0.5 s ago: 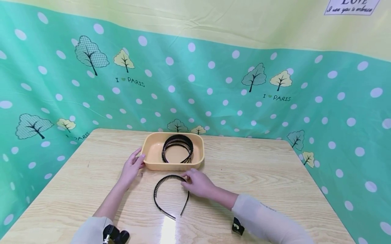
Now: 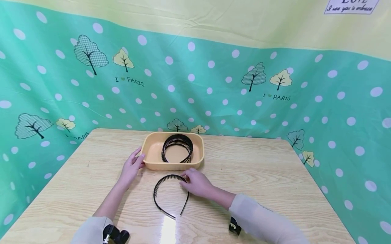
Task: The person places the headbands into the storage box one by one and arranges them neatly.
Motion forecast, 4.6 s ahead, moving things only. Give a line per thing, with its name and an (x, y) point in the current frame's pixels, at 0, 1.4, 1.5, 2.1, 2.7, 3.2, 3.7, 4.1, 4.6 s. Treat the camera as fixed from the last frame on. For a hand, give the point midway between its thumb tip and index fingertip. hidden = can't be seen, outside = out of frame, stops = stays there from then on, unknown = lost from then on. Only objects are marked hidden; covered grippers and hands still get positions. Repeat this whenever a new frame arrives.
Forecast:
black toothed headband: (171, 194) (171, 195) (171, 196) (173, 197) (172, 195) (174, 191) (176, 184) (178, 180) (181, 176)
right hand: (178, 181) (175, 180) (175, 180) (177, 180) (178, 178) (180, 174) (183, 169) (186, 165) (189, 163)

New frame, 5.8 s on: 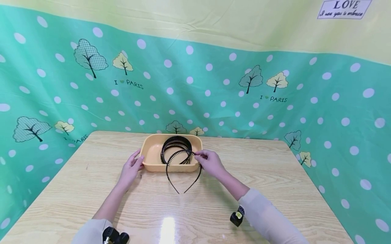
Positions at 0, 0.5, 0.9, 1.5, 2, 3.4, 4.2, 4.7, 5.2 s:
black toothed headband: (184, 169) (185, 167) (186, 163) (186, 160) (187, 157) (186, 151) (184, 146) (183, 143) (181, 143)
right hand: (192, 157) (193, 155) (194, 152) (195, 149) (195, 147) (195, 142) (194, 137) (194, 135) (191, 136)

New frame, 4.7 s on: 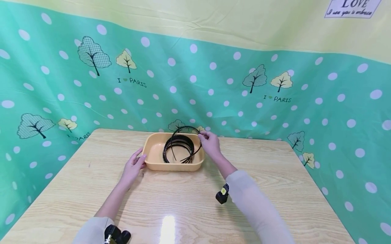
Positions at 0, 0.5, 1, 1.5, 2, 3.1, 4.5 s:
black toothed headband: (185, 142) (183, 142) (181, 144) (181, 145) (180, 146) stops
right hand: (196, 134) (194, 135) (191, 137) (190, 138) stops

